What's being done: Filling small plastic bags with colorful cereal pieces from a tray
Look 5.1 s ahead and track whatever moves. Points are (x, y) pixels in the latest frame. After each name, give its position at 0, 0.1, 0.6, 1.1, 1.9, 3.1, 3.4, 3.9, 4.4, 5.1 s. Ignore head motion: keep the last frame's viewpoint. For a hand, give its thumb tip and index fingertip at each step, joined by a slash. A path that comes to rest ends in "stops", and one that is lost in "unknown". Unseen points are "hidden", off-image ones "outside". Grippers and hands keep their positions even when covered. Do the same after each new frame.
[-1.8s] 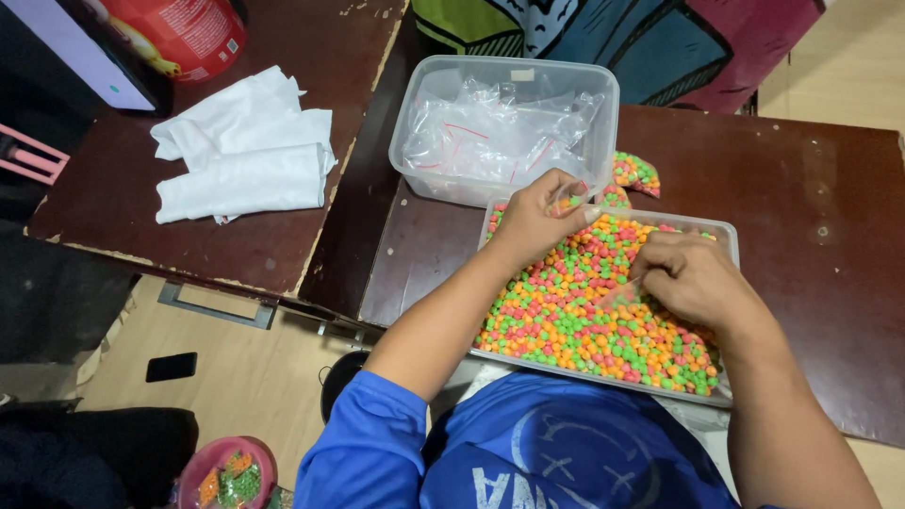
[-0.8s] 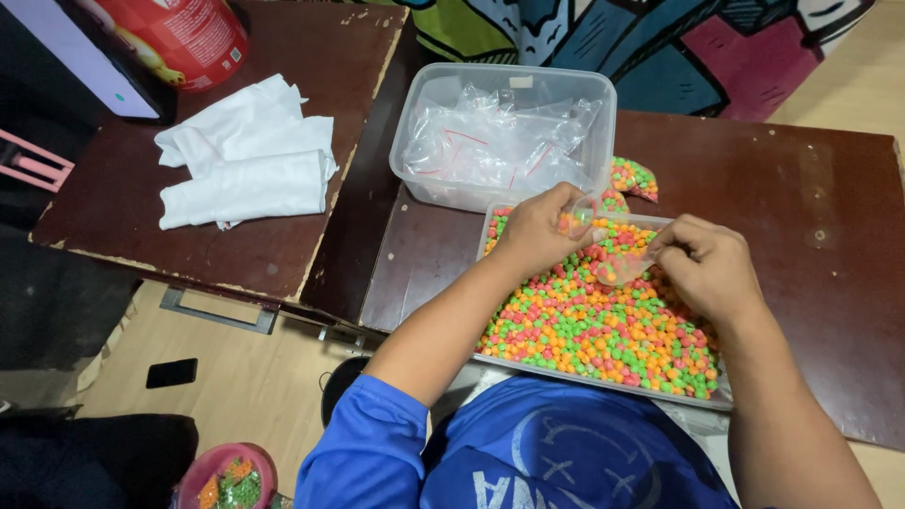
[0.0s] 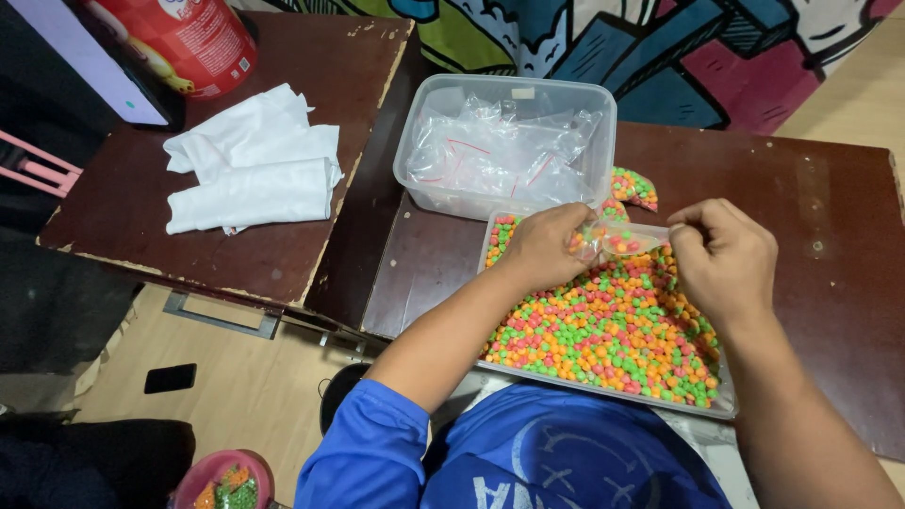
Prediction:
clear plastic spoon: (633, 242) (633, 241) (625, 223) (604, 262) (636, 240) (639, 218) (610, 258) (615, 281) (612, 280) (624, 230)
small zip bag of cereal: (587, 242) (588, 242) (585, 236) (562, 207) (570, 220) (573, 216) (562, 208) (563, 206) (564, 212) (588, 238)
left hand: (603, 258)/(591, 229) (603, 259)/(591, 231) (604, 255)/(589, 230) (580, 206)/(577, 198) (594, 230)/(582, 217) (596, 233)/(581, 202) (574, 197)/(575, 190) (582, 210)/(576, 202) (589, 218)/(579, 206) (607, 256)/(587, 230)
right hand: (688, 227)/(672, 227) (687, 223)/(673, 223) (667, 208)/(674, 209) (622, 255)/(615, 250) (677, 233)/(666, 234) (685, 220)/(671, 215) (635, 253)/(632, 250) (632, 264)/(627, 272) (649, 258)/(632, 264) (665, 226)/(669, 231)

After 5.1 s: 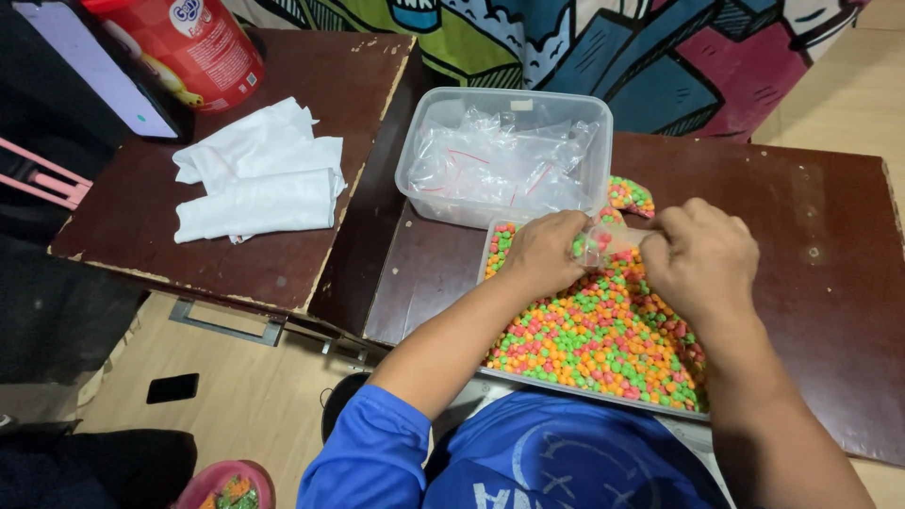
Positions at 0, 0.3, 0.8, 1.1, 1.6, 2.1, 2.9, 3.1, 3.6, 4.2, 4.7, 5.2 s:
clear plastic spoon: (622, 238) (620, 231) (612, 251) (600, 288) (608, 292) (618, 276) (606, 300) (611, 288) (611, 288) (626, 246) (630, 227) (599, 273)
small zip bag of cereal: (587, 246) (584, 246) (566, 223) (569, 223) (567, 223) (569, 226) (568, 227) (568, 227) (568, 228) (580, 243) (579, 239) (563, 221)
left hand: (606, 263)/(586, 238) (602, 262)/(585, 236) (589, 229)/(580, 212) (592, 231)/(584, 215) (591, 231)/(582, 215) (591, 234)/(581, 217) (592, 234)/(581, 219) (593, 235)/(580, 221) (594, 236)/(580, 223) (592, 254)/(580, 232) (607, 260)/(591, 232) (584, 220)/(580, 211)
right hand: (662, 234)/(666, 238) (660, 230)/(652, 226) (640, 249)/(633, 238) (632, 268)/(619, 270) (643, 272)/(627, 280) (651, 256)/(641, 262) (635, 280)/(618, 291) (643, 269)/(626, 277) (642, 266)/(626, 275) (691, 233)/(671, 233) (680, 219)/(669, 212) (635, 264)/(620, 262)

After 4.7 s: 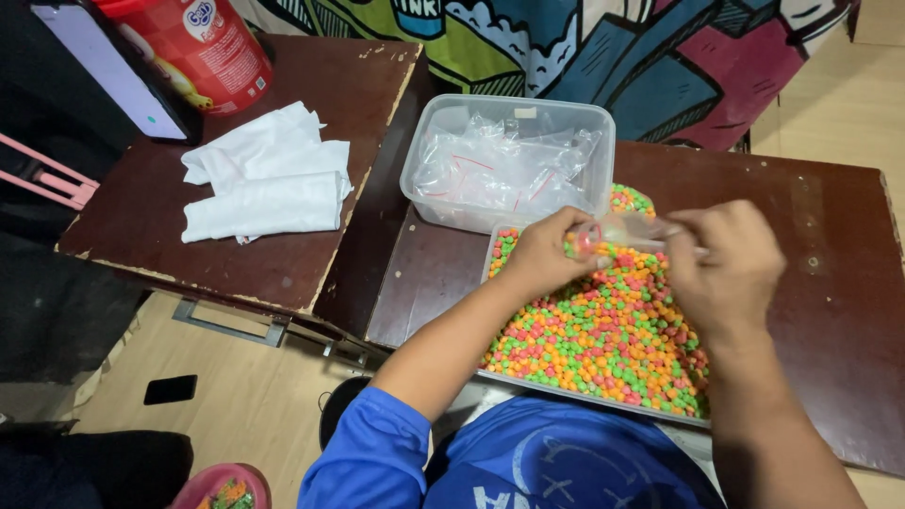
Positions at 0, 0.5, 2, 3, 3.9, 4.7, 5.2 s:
clear plastic spoon: (633, 232) (602, 278) (630, 267) (626, 248) (622, 297) (624, 276) (634, 252)
small zip bag of cereal: (583, 243) (567, 225) (575, 238) (594, 257) (580, 240) (579, 240) (593, 259)
left hand: (610, 265)/(595, 237) (588, 225)/(584, 216) (595, 248)/(584, 228) (610, 275)/(594, 239) (602, 252)/(584, 228) (592, 252)/(579, 231) (603, 271)/(586, 249)
right hand: (683, 225)/(673, 218) (637, 269)/(622, 267) (676, 255)/(653, 258) (644, 244)/(640, 241) (639, 275)/(637, 279) (666, 258)/(646, 262) (679, 236)/(664, 233)

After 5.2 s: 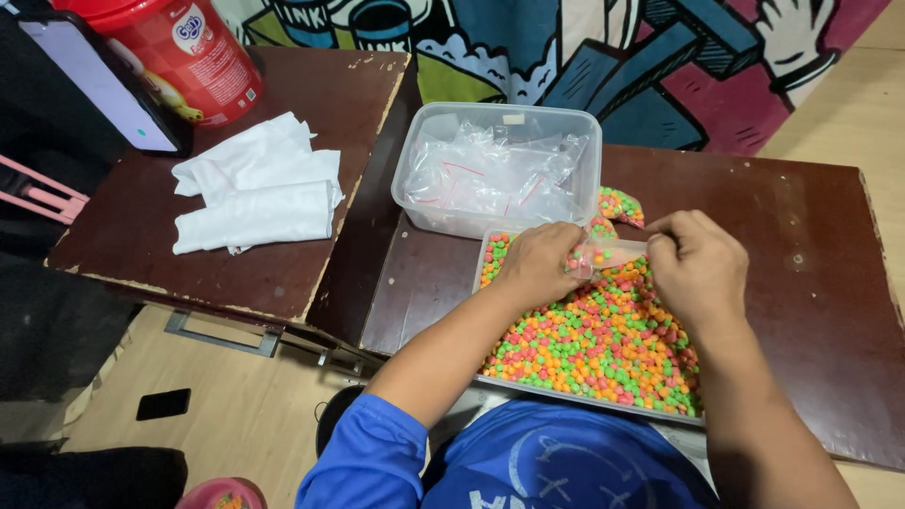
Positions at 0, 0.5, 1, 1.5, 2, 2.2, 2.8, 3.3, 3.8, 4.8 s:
clear plastic spoon: (621, 253) (645, 228) (611, 304) stops
small zip bag of cereal: (583, 262) (572, 246) (589, 248) (592, 251) (591, 269) (590, 273) (588, 273) (593, 271) (594, 272) (676, 207)
left hand: (592, 273)/(576, 252) (588, 259)/(573, 232) (599, 268)/(594, 222) (600, 269)/(595, 229) (592, 249)/(589, 245) (593, 253)/(591, 247) (593, 252)/(590, 242) (597, 254)/(592, 245) (596, 254)/(591, 252) (582, 240)/(575, 218)
right hand: (665, 237)/(650, 234) (681, 224)/(674, 216) (624, 265)/(622, 248) (618, 245)/(616, 246) (608, 249)/(608, 251) (607, 251)/(608, 250) (605, 256)/(609, 254) (605, 255)/(607, 253) (606, 257)/(606, 253) (722, 204)/(733, 194)

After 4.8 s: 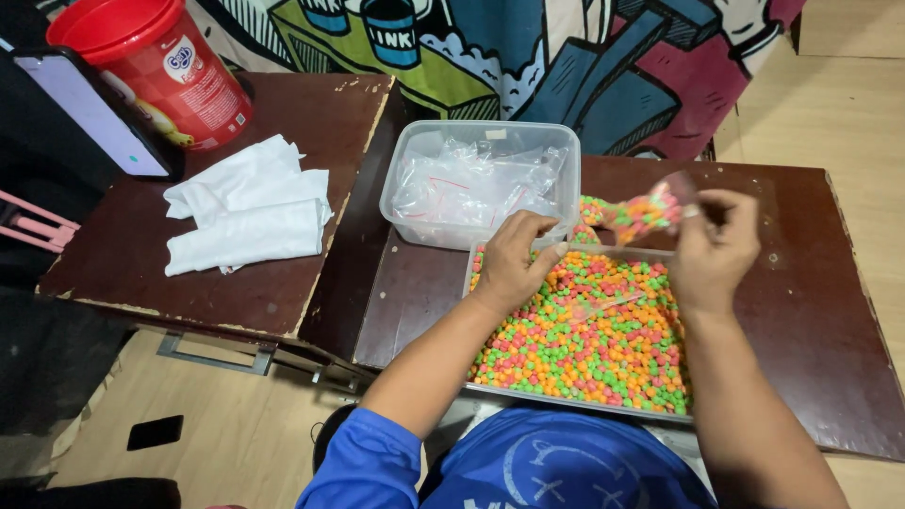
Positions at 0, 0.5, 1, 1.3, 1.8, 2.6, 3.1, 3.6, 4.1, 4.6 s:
small zip bag of cereal: (651, 211) (649, 198) (624, 166) (591, 172) (595, 175) (600, 181) (596, 199) stops
small zip bag of cereal: (597, 212) (597, 212) (597, 212) (597, 212) (597, 212) (597, 212) (600, 214) (611, 193) (604, 186) (591, 189)
right hand: (693, 206)/(703, 196) (699, 186)/(691, 180) (643, 155)/(654, 156) (588, 182)/(597, 178) (589, 188)/(601, 179) (591, 209)/(591, 203) (596, 230)/(594, 210) (618, 196)/(609, 180) (621, 204)/(625, 193) (608, 209)/(597, 189)

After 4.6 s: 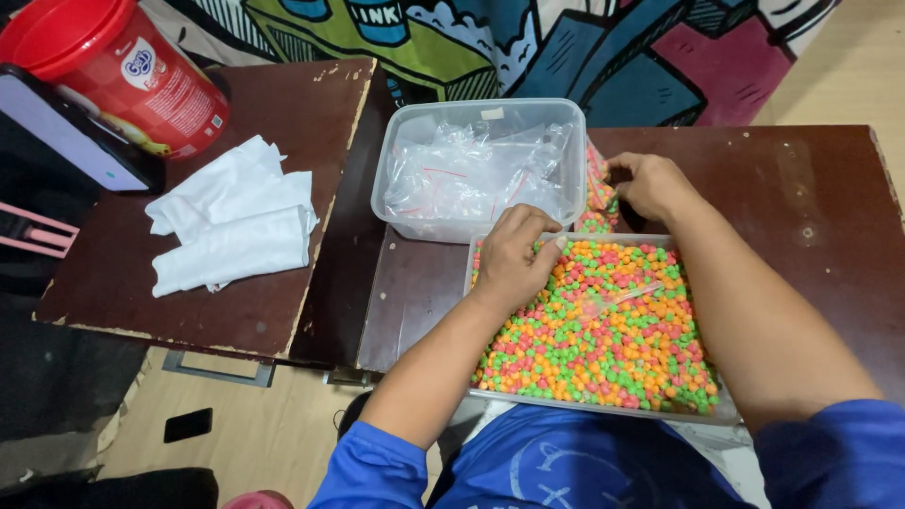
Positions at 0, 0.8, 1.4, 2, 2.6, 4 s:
left hand: (560, 238)/(557, 232) (553, 230)/(550, 223) (555, 232)/(551, 224) (543, 240)/(526, 230) (541, 241)/(524, 205) (532, 189)/(538, 164)
right hand: (619, 188)/(607, 166) (623, 222)/(619, 233) (611, 229)/(610, 239) (633, 204)/(627, 199) (648, 187)/(642, 168) (605, 259)/(604, 254)

